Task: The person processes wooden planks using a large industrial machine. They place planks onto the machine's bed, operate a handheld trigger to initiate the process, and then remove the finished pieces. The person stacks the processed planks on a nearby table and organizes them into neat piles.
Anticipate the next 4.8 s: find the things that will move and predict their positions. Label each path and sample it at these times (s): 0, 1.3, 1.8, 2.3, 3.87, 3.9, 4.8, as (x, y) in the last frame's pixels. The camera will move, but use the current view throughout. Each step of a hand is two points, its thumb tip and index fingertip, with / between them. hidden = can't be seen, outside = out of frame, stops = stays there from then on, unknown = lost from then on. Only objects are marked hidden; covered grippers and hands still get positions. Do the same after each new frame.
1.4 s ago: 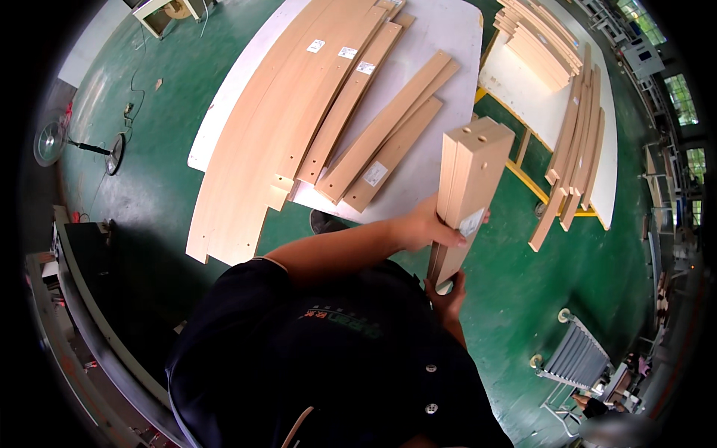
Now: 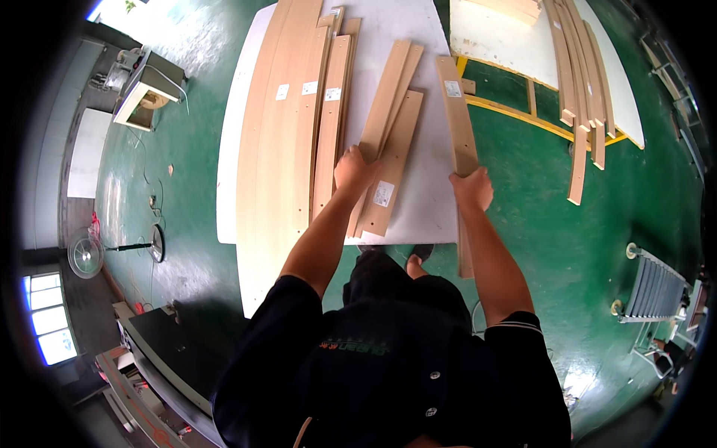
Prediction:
bundle of labeled wooden planks: (464, 157) hidden hidden hidden hidden hidden (439, 140)
narrow wooden plank: (375, 129) (438, 164) (442, 161) (441, 157) (442, 153) (442, 152) (384, 149)
narrow wooden plank: (388, 129) (388, 129) (388, 129) (372, 140) (368, 136) (372, 137) (371, 141)
left hand: (378, 164)/(357, 154) (451, 190)/(424, 176) (450, 192)/(426, 176) (387, 176)/(357, 165) (377, 178)/(355, 172) (377, 179)/(355, 173) (367, 158)/(363, 173)
right hand: (454, 177)/(475, 176) (451, 173)/(445, 176) (450, 179)/(451, 178) (428, 190)/(463, 170) (435, 191)/(459, 170) (434, 191)/(459, 170) (368, 175)/(396, 159)

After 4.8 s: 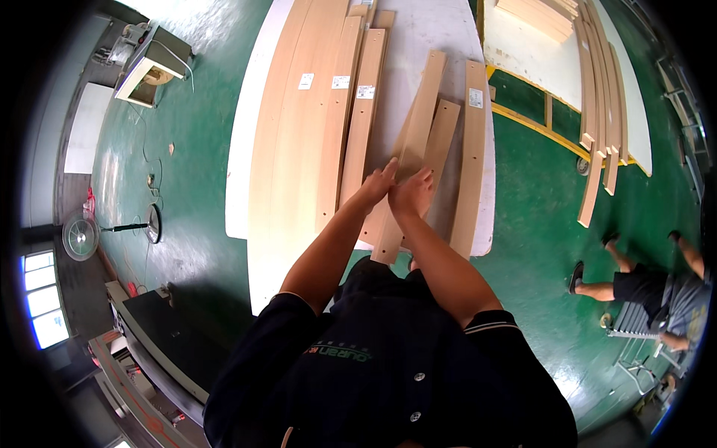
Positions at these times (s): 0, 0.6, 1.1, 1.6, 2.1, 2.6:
narrow wooden plank: (398, 143) hidden hidden (405, 135) (410, 134) (399, 143)
left hand: (394, 162)/(384, 174) (394, 164)/(399, 177) (401, 172)/(387, 175) (407, 173)/(389, 176) (422, 173)/(394, 175) (415, 175)/(382, 168)
right hand: (395, 180)/(424, 167) (387, 177)/(402, 183) (396, 182)/(391, 181) (399, 179)/(398, 183) (393, 190)/(402, 177) (422, 169)/(418, 157)

